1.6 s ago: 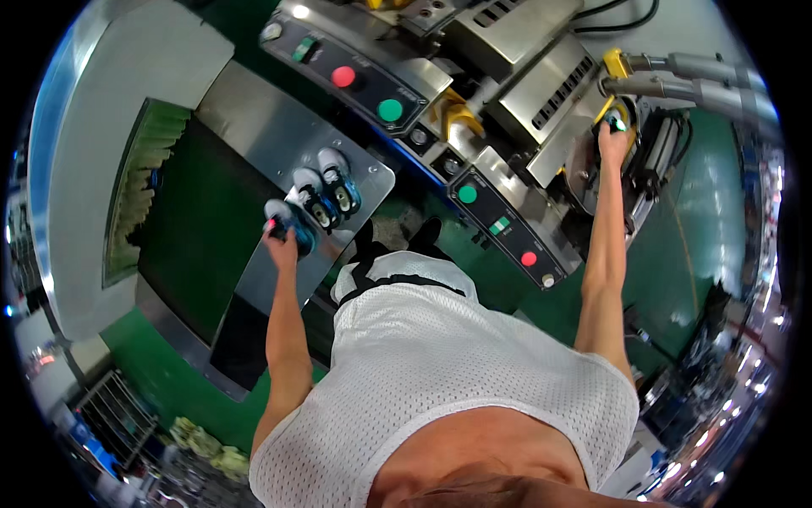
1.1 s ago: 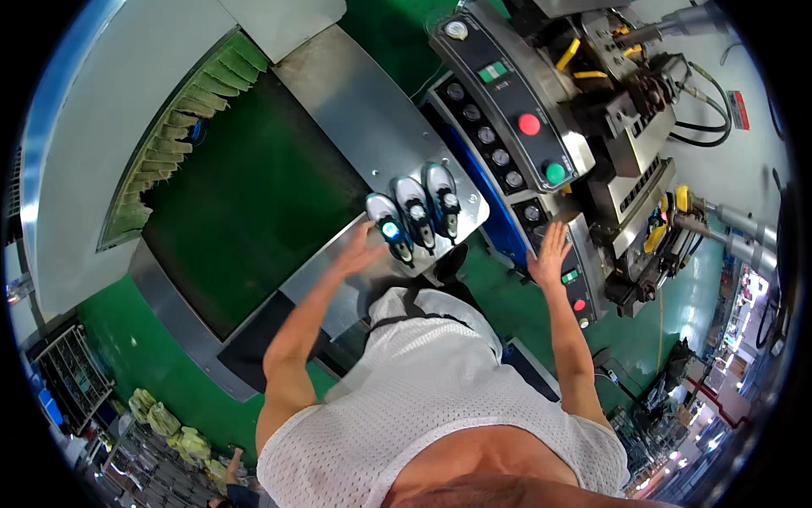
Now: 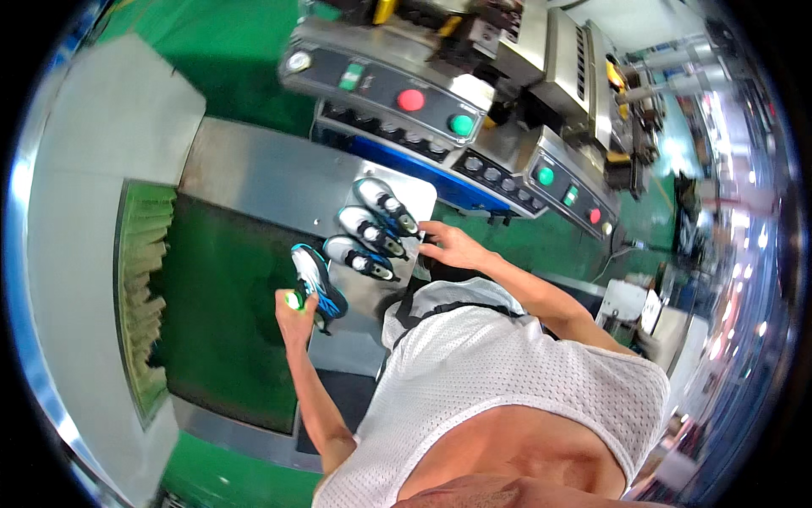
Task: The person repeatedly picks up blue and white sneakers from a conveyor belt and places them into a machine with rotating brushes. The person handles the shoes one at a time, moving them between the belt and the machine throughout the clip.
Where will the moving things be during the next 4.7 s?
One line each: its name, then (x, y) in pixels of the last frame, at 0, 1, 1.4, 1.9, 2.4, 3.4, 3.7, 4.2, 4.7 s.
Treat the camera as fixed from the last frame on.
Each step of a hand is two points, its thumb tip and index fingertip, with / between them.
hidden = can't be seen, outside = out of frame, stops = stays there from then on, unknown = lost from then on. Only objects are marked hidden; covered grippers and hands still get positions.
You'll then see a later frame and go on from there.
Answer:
blue and white sneaker: (359, 258) (359, 258) (359, 258) (359, 258) (359, 258) (351, 259) (351, 266) (524, 455) (601, 480)
blue and white sneaker: hidden outside outside (380, 46) (325, 310) (328, 333) (314, 332) (471, 464) (637, 423)
blue and white sneaker: (317, 282) (582, 122) (587, 128) outside outside outside hidden hidden hidden
left hand: (315, 297)/(294, 294) outside outside (360, 74)/(333, 57) (335, 312)/(315, 326) (337, 339)/(324, 338) (316, 342)/(306, 339) (433, 459)/(419, 427) (618, 424)/(631, 402)
right hand: (422, 248)/(420, 229) (572, 153)/(543, 140) (587, 166)/(551, 148) outside outside (375, 282)/(356, 248) (358, 283)/(361, 253) (507, 475)/(521, 434) (584, 477)/(584, 482)

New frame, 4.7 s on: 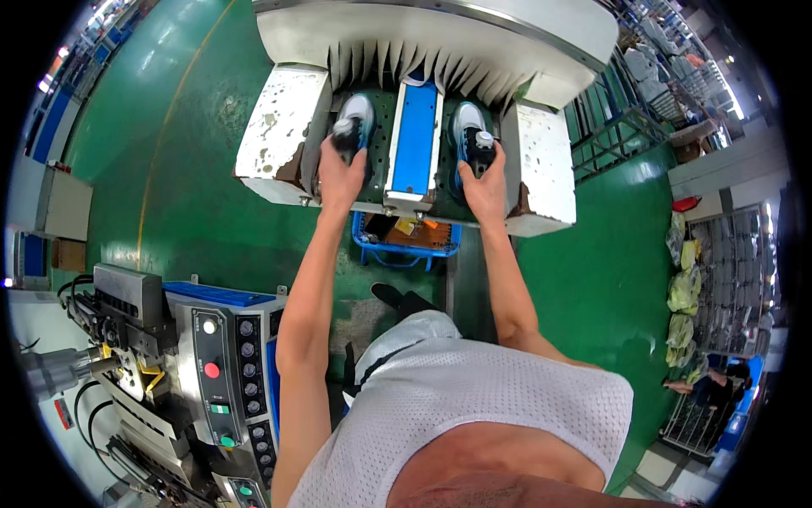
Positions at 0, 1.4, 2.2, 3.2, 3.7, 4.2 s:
blue and white sneaker: (472, 140) hidden hidden (468, 74) (468, 74) hidden
blue and white sneaker: (122, 215) (122, 215) (122, 215) (122, 215) (152, 326) (230, 438)
blue and white sneaker: (351, 128) hidden hidden (366, 61) (366, 61) hidden
blue and white sneaker: (367, 464) (367, 464) (429, 483) (246, 326) (249, 305) (155, 280)
left hand: (363, 149)/(338, 133) (433, 502)/outside (428, 494)/(429, 495) (153, 370)/(145, 368) (140, 325)/(141, 332) (261, 448)/(245, 447)
right hand: (464, 164)/(492, 145) (321, 341)/(310, 328) (303, 408)/(297, 403) (219, 371)/(219, 358) (218, 337)/(218, 322) (137, 315)/(135, 296)

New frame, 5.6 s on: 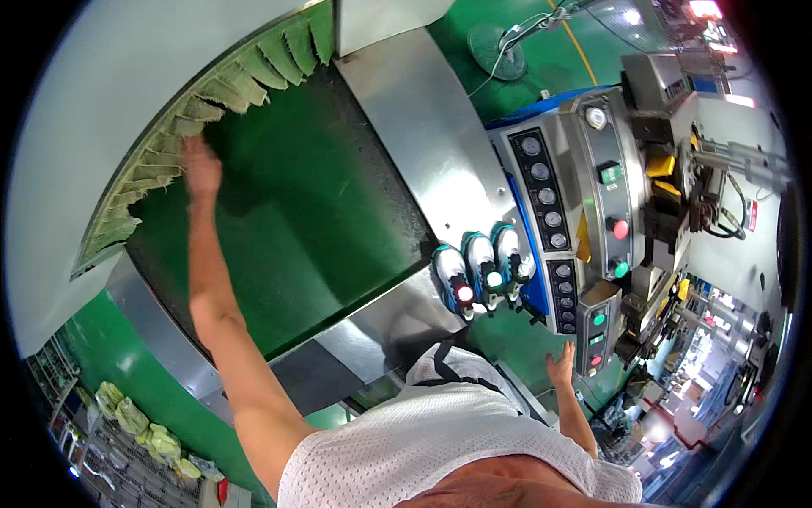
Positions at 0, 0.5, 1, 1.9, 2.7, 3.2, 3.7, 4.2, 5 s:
blue and white sneaker: hidden hidden hidden (722, 275) (664, 165) (666, 225) (433, 299) (427, 293) (397, 329)
blue and white sneaker: hidden hidden (215, 194) (624, 347) (656, 329) (669, 169) (643, 146) (681, 185) hidden
left hand: (203, 151)/(197, 133) (146, 171)/(139, 171) (206, 188)/(194, 178) (654, 311)/(681, 298) (652, 149)/(654, 125) (607, 204)/(599, 173) (414, 303)/(391, 298) (420, 296)/(396, 292) (378, 324)/(359, 310)
right hand: (550, 357)/(569, 339) (557, 382)/(571, 372) (545, 342)/(552, 333) (618, 355)/(606, 332) (648, 349)/(639, 329) (676, 167)/(667, 166) (636, 136)/(642, 152) (573, 258)/(597, 233) (459, 296)/(472, 277)

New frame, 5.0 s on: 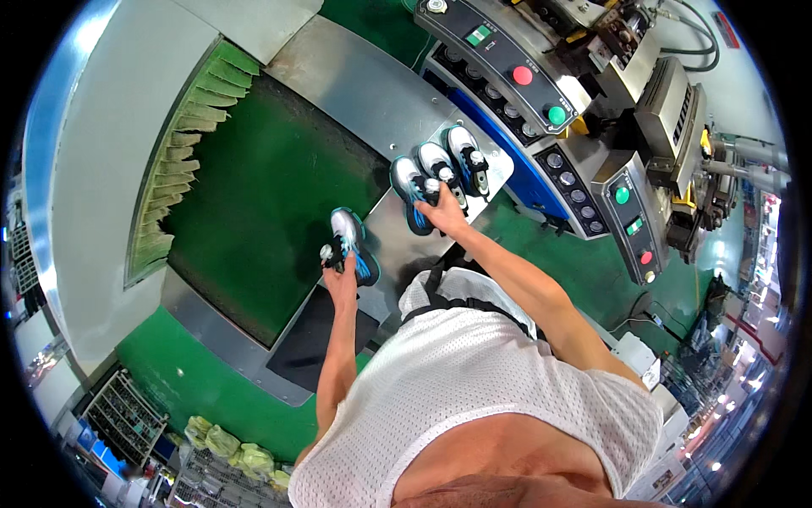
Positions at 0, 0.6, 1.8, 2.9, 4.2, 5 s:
blue and white sneaker: (414, 194) (589, 319) (578, 441) stops
blue and white sneaker: (351, 246) (592, 295) (620, 404) stops
blue and white sneaker: hidden hidden hidden hidden (283, 172) (638, 216)
left hand: (350, 253)/(336, 249) (567, 292)/(576, 270) (523, 244)/(526, 235) (165, 187)/(156, 189) (290, 172)/(281, 162) (665, 147)/(676, 129)
right hand: (418, 204)/(429, 184) (583, 330)/(580, 319) (594, 328)/(603, 317) (572, 244)/(576, 241) (437, 204)/(441, 187) (642, 238)/(631, 222)

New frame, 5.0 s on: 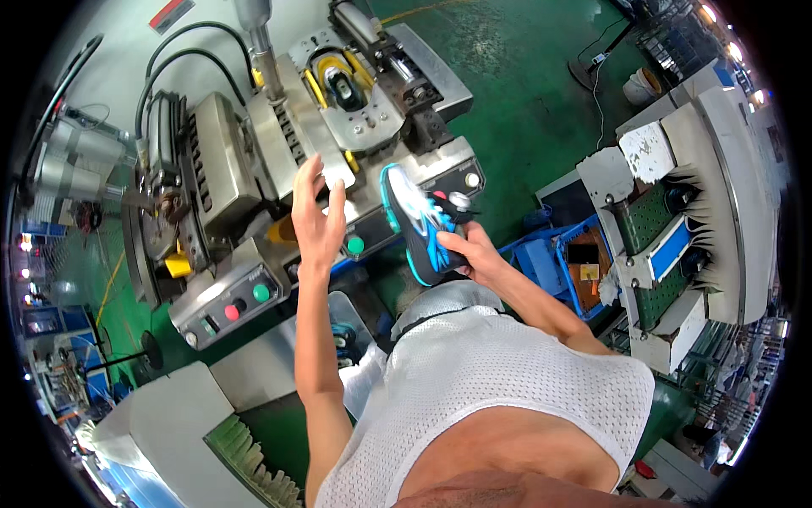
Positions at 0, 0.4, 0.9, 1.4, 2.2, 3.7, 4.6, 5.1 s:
blue and white sneaker: (343, 89) (337, 90) (321, 149) (336, 404) (337, 376) stops
blue and white sneaker: (421, 225) (498, 200) (368, 98) (369, 52) hidden hidden hidden hidden
left hand: (338, 183)/(318, 156) (349, 91)/(324, 88) (317, 184)/(289, 165) (341, 407)/(328, 422) (310, 402)/(301, 402) (260, 462)/(262, 464) (294, 495)/(296, 497) (335, 444)/(317, 450)
right hand: (441, 238)/(433, 224) (511, 216)/(508, 207) (375, 91)/(378, 97) (359, 66)/(374, 60) (362, 275)/(331, 254) (289, 376)/(269, 366) (291, 373)/(271, 362) (290, 388)/(280, 372)

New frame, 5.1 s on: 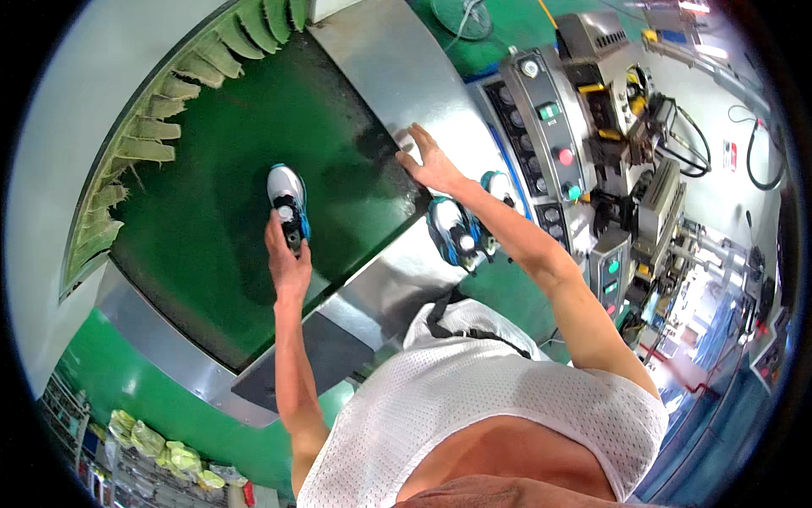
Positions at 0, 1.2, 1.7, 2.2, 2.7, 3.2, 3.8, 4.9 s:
blue and white sneaker: hidden (670, 135) (613, 77) (637, 119) (403, 251) (395, 242) (407, 235) (405, 237)
blue and white sneaker: (288, 206) (645, 258) (642, 253) (636, 98) (596, 71) (639, 90) (639, 90) hidden
left hand: (303, 241)/(274, 211) (651, 136)/(660, 119) (602, 76)/(604, 54) (600, 116)/(594, 81) (397, 265)/(372, 261) (401, 256)/(383, 254) (429, 252)/(398, 239) (399, 244)/(389, 235)
right hand: (402, 155)/(414, 131) (650, 278)/(637, 255) (650, 272)/(639, 252) (645, 97)/(637, 94) (587, 64)/(602, 79) (566, 173)/(590, 145) (475, 204)/(490, 188) (491, 297)/(491, 298)

